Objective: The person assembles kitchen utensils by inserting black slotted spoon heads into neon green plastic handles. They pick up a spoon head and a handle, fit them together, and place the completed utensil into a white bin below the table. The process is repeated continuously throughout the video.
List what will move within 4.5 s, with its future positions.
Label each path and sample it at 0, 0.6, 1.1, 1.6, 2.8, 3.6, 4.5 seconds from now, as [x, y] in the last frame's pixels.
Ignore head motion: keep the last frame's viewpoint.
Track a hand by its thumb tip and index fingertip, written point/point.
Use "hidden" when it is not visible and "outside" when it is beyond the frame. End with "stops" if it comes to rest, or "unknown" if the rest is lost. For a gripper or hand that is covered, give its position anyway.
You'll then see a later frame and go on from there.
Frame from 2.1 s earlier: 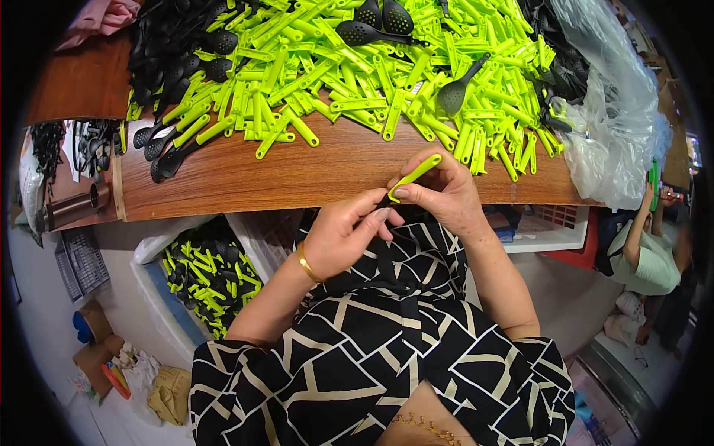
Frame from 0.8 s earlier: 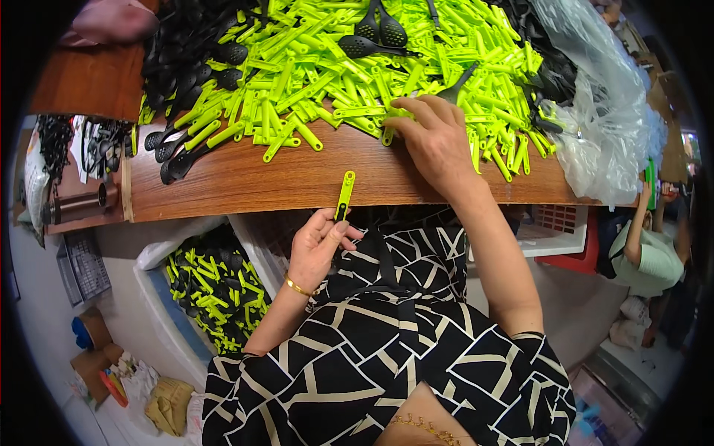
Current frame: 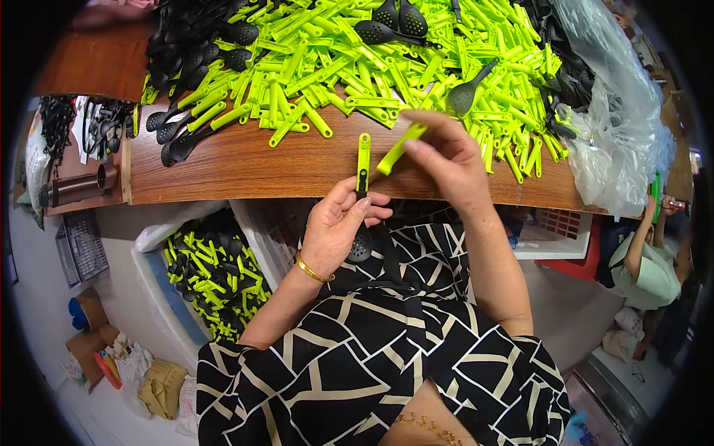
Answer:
black slotted spoon head: [359, 234] [355, 223] [354, 220] [358, 226] [347, 224] [347, 223] [353, 212]
green plastic handle half: [364, 162] [351, 154] [349, 150] [356, 146] [349, 151] [349, 150] [357, 176]
green plastic handle half: hidden hidden [359, 103] [365, 154] [361, 105] [382, 123] [382, 123]
left hand: [368, 199]/[372, 178] [360, 190]/[364, 171] [356, 186]/[363, 167] [363, 187]/[368, 168] [352, 183]/[361, 172] [351, 183]/[360, 169] [358, 190]/[365, 182]
right hand: [407, 144]/[402, 115] [383, 114]/[386, 101] [377, 118]/[369, 105] [366, 153]/[367, 121] [374, 108]/[373, 100] [383, 113]/[374, 103] [377, 177]/[373, 162]

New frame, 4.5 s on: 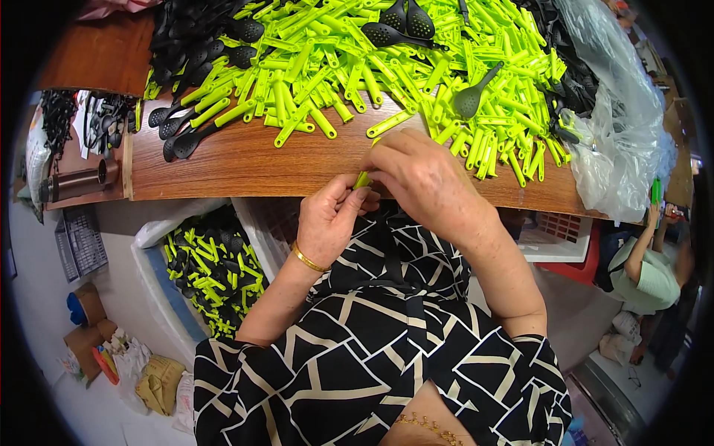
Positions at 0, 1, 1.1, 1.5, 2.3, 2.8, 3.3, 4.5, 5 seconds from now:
black slotted spoon head: [357, 212] [343, 221] [337, 219] [290, 96] [289, 79] stops
green plastic handle half: [367, 171] [350, 178] [352, 186] [313, 44] [313, 21] stops
black slotted spoon head: [473, 95] [473, 95] [473, 95] [483, 94] [351, 182] [373, 173] [375, 174] [362, 221] [366, 221]
green plastic handle half: hidden hidden hidden hidden hidden hidden [431, 120] [382, 188] [373, 183]
left hand: [363, 190]/[369, 182] [346, 201]/[357, 211] [341, 204]/[350, 215] [307, 88]/[294, 78] [349, 149]/[367, 145] [375, 165]/[387, 156] [377, 166]/[389, 157] [360, 221]/[369, 219] [370, 214]/[377, 209]
right hand: [383, 177]/[380, 163] [346, 175]/[345, 146] [358, 173]/[353, 149] [488, 104]/[475, 88] [449, 150]/[441, 135] [426, 135]/[433, 121] [433, 129]/[436, 115] [387, 210]/[378, 204] [365, 206]/[360, 151]

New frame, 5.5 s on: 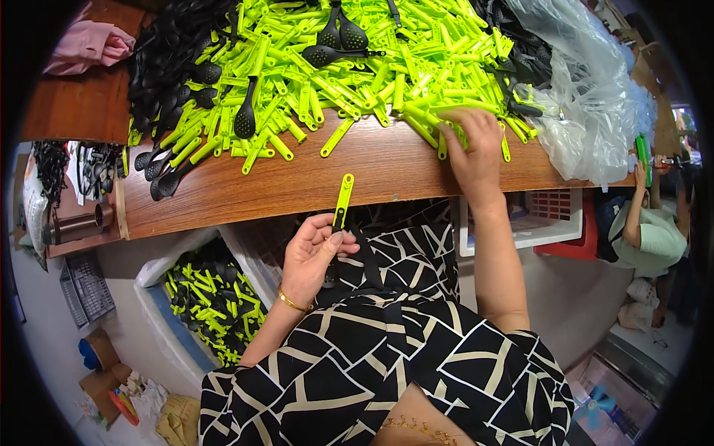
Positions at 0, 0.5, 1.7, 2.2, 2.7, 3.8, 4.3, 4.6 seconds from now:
black slotted spoon head: [332, 254] [338, 224] [332, 203] [336, 202] [338, 203] [337, 205] [347, 194] [337, 203]
green plastic handle half: [344, 200] [340, 162] [330, 134] [334, 136] [338, 137] [339, 137] [353, 165] hidden
green plastic handle half: hidden hidden hidden [417, 80] [435, 77] hidden hidden hidden
green plastic handle half: hidden hidden hidden hidden hidden [417, 69] [359, 159] [362, 165]
left hand: [337, 234]/[338, 217] [341, 194]/[345, 183] [331, 170]/[336, 159] [337, 170]/[341, 157] [340, 172]/[343, 158] [340, 174]/[342, 158] [358, 185]/[359, 166] [353, 189]/[355, 181]
right hand: [438, 130]/[443, 115] [454, 105]/[451, 92] [433, 103]/[429, 77] [419, 69]/[417, 55] [441, 70]/[435, 60] [419, 74]/[408, 61] [370, 159]/[365, 147] [364, 175]/[354, 155]

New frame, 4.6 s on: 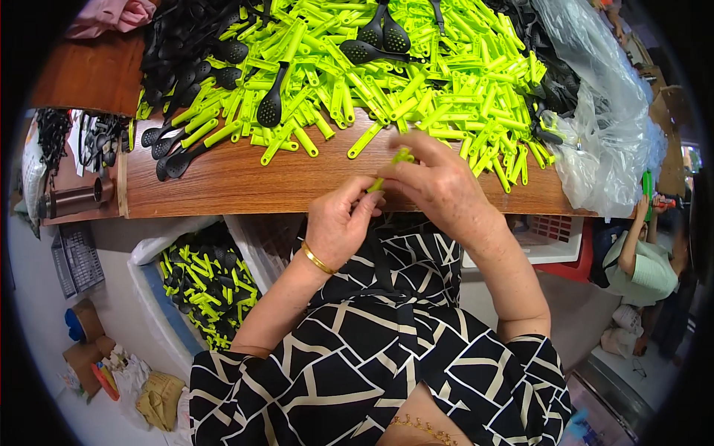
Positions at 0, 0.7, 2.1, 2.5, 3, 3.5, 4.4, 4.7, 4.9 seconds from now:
black slotted spoon head: [271, 101] [271, 101] [271, 101] [271, 101] [258, 80] [402, 213] hidden hidden hidden
green plastic handle half: [293, 41] [293, 41] [293, 41] [293, 41] [290, 42] [451, 173] [220, 288] hidden hidden
black slotted spoon head: [359, 207] [235, 253] hidden hidden hidden hidden hidden hidden hidden
green plastic handle half: [389, 172] [233, 225] hidden hidden hidden hidden hidden hidden hidden
left hand: [376, 194]/[378, 185] [235, 242]/[240, 236] [268, 309]/[261, 309] [190, 183]/[183, 174] [269, 76]/[265, 57] [416, 211]/[414, 185] [222, 293]/[220, 300] [213, 285]/[204, 284] [187, 214]/[175, 201]
right hand: [392, 183]/[387, 163] [375, 198]/[366, 172] [379, 206]/[370, 197] [411, 181]/[406, 171] [419, 178]/[411, 168] [431, 199]/[428, 155] [449, 149]/[452, 135] [439, 135]/[442, 127] [446, 131]/[447, 118]

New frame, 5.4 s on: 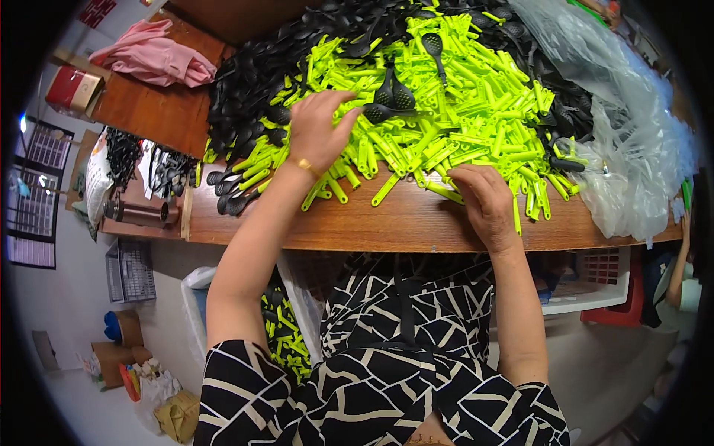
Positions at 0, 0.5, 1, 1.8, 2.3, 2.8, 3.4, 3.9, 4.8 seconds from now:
black slotted spoon head: [385, 90] [384, 81] [408, 205] [415, 241] [401, 270] [403, 272] [388, 274] [379, 267] [378, 253]
green plastic handle half: hidden hidden [435, 205] [429, 235] [412, 232] [412, 234] [398, 218] [387, 204] [384, 192]
left hand: [356, 110]/[349, 97] [391, 74]/[380, 72] [406, 209]/[418, 189] [406, 244]/[422, 227] [399, 266]/[405, 264] [413, 265]/[418, 261] [391, 250]/[396, 243] [385, 234]/[386, 220] [381, 224]/[382, 212]
right hand: [461, 185]/[455, 171] [458, 183]/[455, 170] [454, 207]/[446, 196] [445, 238]/[440, 224] [420, 255]/[415, 243] [411, 257]/[414, 248] [473, 146]/[472, 137] [482, 175]/[483, 169] [508, 125]/[509, 115]

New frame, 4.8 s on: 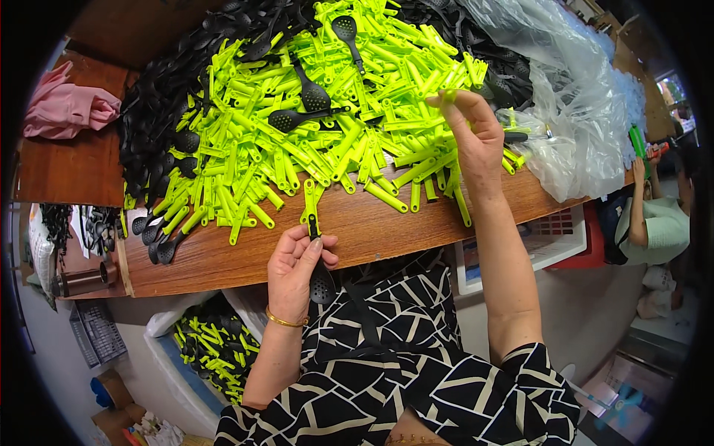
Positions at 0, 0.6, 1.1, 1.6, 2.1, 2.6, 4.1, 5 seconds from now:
black slotted spoon head: [320, 274] [320, 273] [330, 272] [336, 267] [330, 283] [326, 287] hidden hidden
green plastic handle half: [311, 205] [310, 205] [329, 212] [344, 226] hidden hidden hidden hidden
green plastic handle half: hidden hidden [367, 170] [355, 234] [344, 242] [326, 259] hidden hidden
black slotted spoon with green handle: [181, 234] [181, 234] [181, 234] [181, 234] [181, 234] [181, 234] [180, 232] [322, 281]
left hand: [316, 242]/[314, 228] [317, 241]/[315, 227] [331, 244]/[329, 222] [341, 258]/[340, 232] [344, 265]/[345, 257] [327, 276]/[341, 281] [188, 223]/[181, 218] [301, 271]/[322, 260]
right hand: [440, 108]/[439, 97] [383, 120]/[404, 120] [373, 168]/[361, 161] [350, 237]/[332, 205] [346, 257]/[318, 213] [325, 271]/[314, 243] [337, 275]/[322, 261] [329, 252]/[319, 237]

